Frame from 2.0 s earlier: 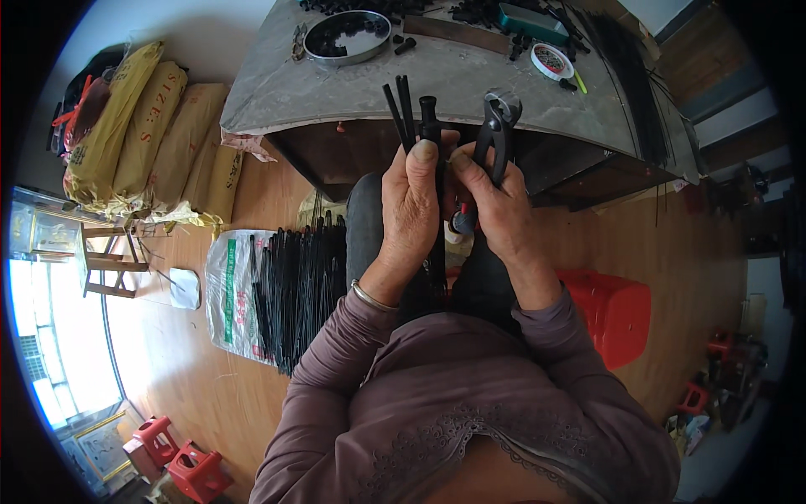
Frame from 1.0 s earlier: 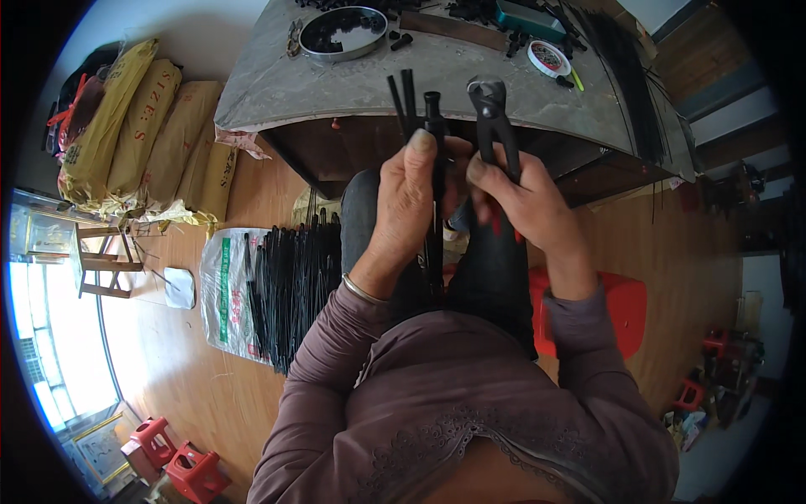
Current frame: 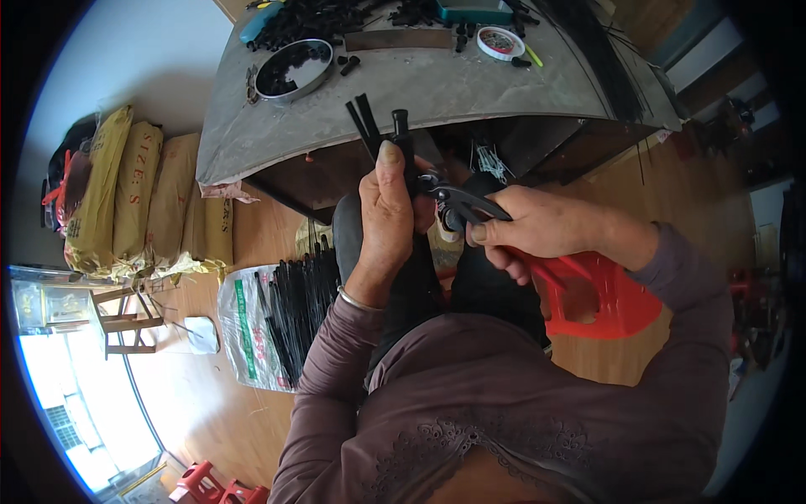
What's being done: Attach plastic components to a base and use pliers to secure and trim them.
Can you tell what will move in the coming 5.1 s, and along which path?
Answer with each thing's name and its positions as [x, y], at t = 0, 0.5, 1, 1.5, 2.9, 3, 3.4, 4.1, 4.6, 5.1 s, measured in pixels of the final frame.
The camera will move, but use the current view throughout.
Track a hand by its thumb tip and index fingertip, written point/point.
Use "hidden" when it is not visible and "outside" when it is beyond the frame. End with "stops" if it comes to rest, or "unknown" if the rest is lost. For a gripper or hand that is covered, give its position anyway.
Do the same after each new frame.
red-handled end-cutting pliers: [489, 214] [491, 198] [442, 102] [458, 86] stops
black umbrella rib and shaft assembly: [413, 214] [413, 218] [405, 202] [304, 156] [438, 216] [439, 212] [434, 213] [411, 200] [413, 197] [425, 208]
left hand: [379, 145]/[428, 175] [382, 145]/[426, 174] [391, 116]/[389, 133] [148, 120]/[172, 141] [422, 157]/[425, 166] [427, 150]/[431, 165] [455, 160]/[442, 184] [292, 91]/[286, 84] [379, 86]/[385, 103] [385, 132]/[407, 132]
right hand: [475, 235]/[497, 249] [479, 225]/[502, 234] [424, 119]/[448, 96] [434, 184]/[439, 181] [433, 188]/[438, 184] [435, 191]/[436, 187] [437, 203]/[443, 197] [411, 188]/[411, 180] [407, 176]/[406, 174] [410, 179]/[406, 185]

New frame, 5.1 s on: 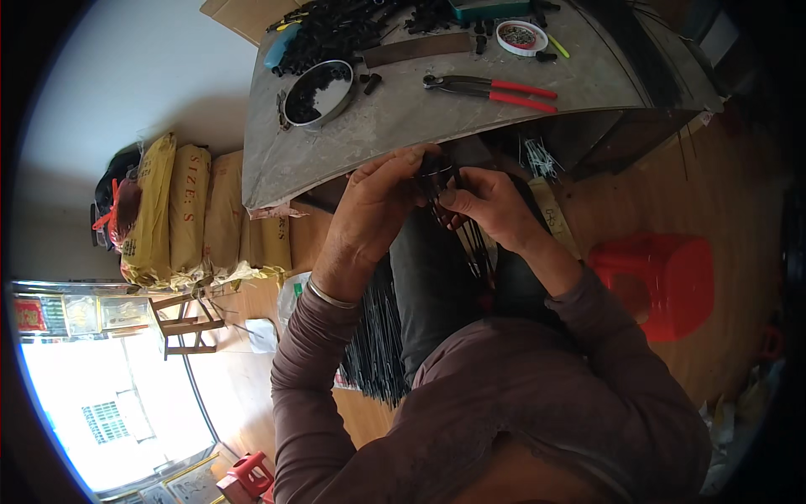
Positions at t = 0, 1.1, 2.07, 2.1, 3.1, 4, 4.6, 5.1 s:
black umbrella rib and shaft assembly: [458, 224] [452, 212] [458, 216] [459, 217] [462, 216] [469, 258] [466, 225] [463, 242]
left hand: [411, 154]/[434, 151] [404, 140]/[422, 144] [413, 147]/[425, 147] [414, 150]/[425, 148] [430, 180]/[426, 156] [465, 287]/[476, 242] [454, 187]/[433, 143] [446, 225]/[458, 196]
right hand: [443, 196]/[442, 200] [434, 189]/[439, 194] [433, 187]/[438, 195] [434, 189]/[437, 195] [446, 183]/[442, 191] [468, 270]/[455, 254] [454, 214]/[458, 197] [462, 239]/[465, 216]

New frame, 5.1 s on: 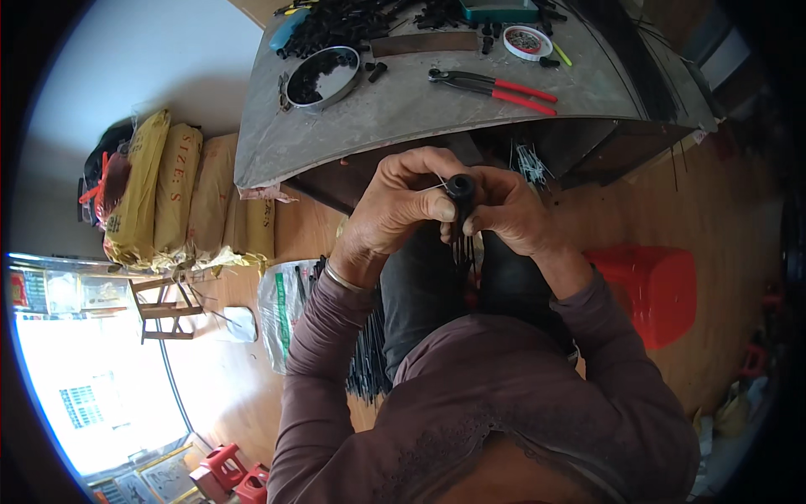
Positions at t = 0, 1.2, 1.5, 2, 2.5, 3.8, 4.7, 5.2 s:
red-handled end-cutting pliers: [492, 88] [492, 88] [492, 88] [492, 88] [492, 88] [485, 160] [457, 193] [468, 223]
black umbrella rib and shaft assembly: [462, 229] [443, 201] [431, 215] [441, 201] [441, 220] [417, 228] [398, 239] [397, 243]
left hand: [449, 207]/[461, 182] [435, 152]/[428, 141] [391, 154]/[443, 158] [374, 132]/[442, 153] [371, 151]/[417, 170] [365, 164]/[415, 178] [341, 169]/[398, 178] [342, 175]/[402, 184]
right hand: [459, 228]/[463, 206] [438, 184]/[439, 173] [452, 146]/[441, 120] [443, 141]/[459, 143] [421, 152]/[437, 152] [514, 161]/[509, 146] [482, 210]/[453, 168] [487, 251]/[482, 231]

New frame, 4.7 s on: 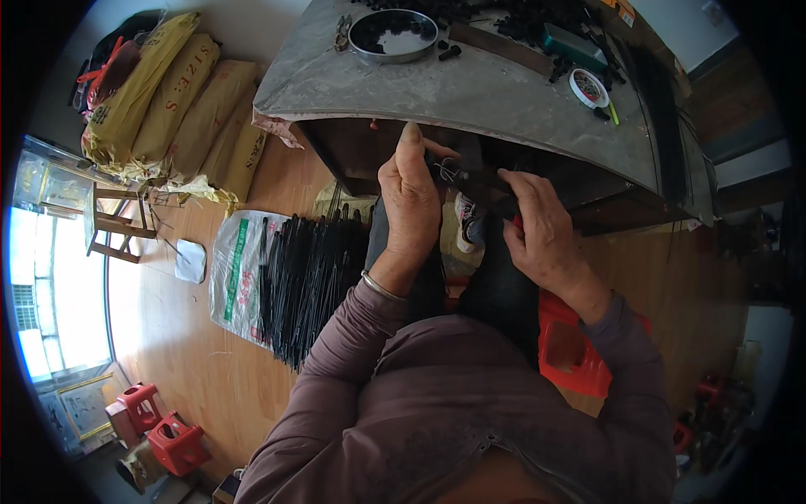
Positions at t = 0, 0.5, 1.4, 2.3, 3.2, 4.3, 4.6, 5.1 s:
red-handled end-cutting pliers: [501, 197] [502, 229] [502, 226] [509, 233] [537, 180] [583, 76] [597, 84] [529, 131]
black umbrella rib and shaft assembly: [435, 220] [432, 224] [431, 221] [434, 229] [409, 202] [442, 192] [460, 199] [462, 218]
left hand: [407, 127]/[452, 160] [405, 134]/[453, 167] [400, 126]/[450, 161] [412, 135]/[459, 173] [380, 144]/[428, 170] [411, 140]/[452, 175] [430, 156]/[474, 180] [453, 164]/[470, 142]
right hand: [512, 221]/[508, 172] [511, 261]/[508, 241] [521, 252]/[510, 238] [513, 251]/[494, 252] [534, 195]/[540, 185] [584, 85]/[584, 85] [582, 79]/[586, 81] [504, 135]/[500, 152]

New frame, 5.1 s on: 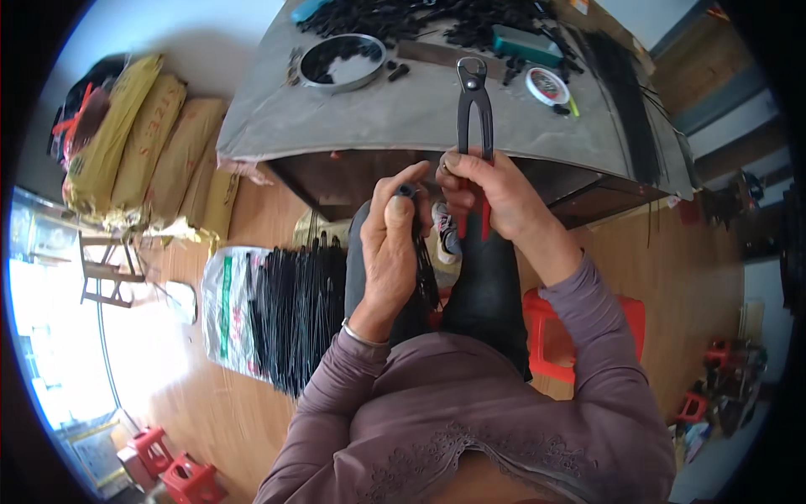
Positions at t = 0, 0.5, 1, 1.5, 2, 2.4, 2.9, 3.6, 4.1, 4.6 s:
red-handled end-cutting pliers: [475, 149] [416, 172] [395, 178] [395, 187] [399, 184] [386, 198] [444, 271] [470, 261] [452, 241] [454, 92]
black umbrella rib and shaft assembly: [419, 246] [389, 256] [374, 259] [376, 264] [376, 261] [372, 266] [372, 270] [387, 275] [381, 259] [192, 266]
left hand: [402, 196]/[421, 168] [372, 226]/[374, 184] [336, 211]/[361, 177] [341, 215]/[369, 182] [347, 215]/[371, 183] [325, 206]/[373, 196] [324, 202]/[393, 219] [356, 198]/[406, 232] [351, 193]/[399, 212] [70, 254]/[80, 224]
right hand: [452, 157]/[450, 173] [379, 180]/[387, 183] [374, 200]/[372, 206] [374, 210]/[371, 216] [379, 203]/[377, 212] [371, 216]/[368, 208] [435, 293]/[419, 282] [466, 283]/[464, 278] [448, 262]/[446, 251] [438, 108]/[454, 82]

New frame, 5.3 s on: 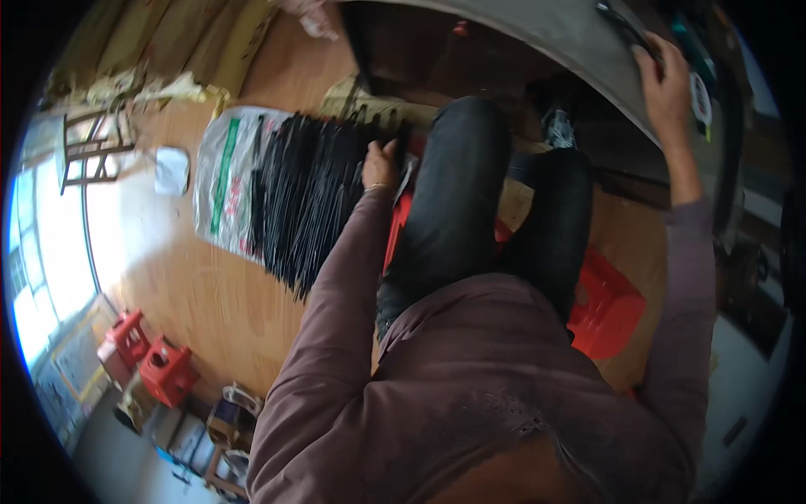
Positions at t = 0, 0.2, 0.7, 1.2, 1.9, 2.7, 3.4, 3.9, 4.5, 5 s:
left hand: [394, 143]/[380, 147] [409, 147]/[393, 153] [397, 176]/[376, 176] [365, 218]/[358, 217] [390, 208]/[382, 195] [337, 230]/[329, 218] [412, 186]/[407, 178] [413, 181]/[410, 175] [410, 221]/[395, 206] [413, 243]/[408, 244]
right hand: [639, 51]/[646, 34] [642, 49]/[647, 34] [633, 45]/[635, 21] [519, 53]/outside [544, 43]/outside [577, 49]/[564, 2] [578, 84]/[567, 20] [570, 88]/[566, 16] [539, 43]/outside [502, 26]/outside

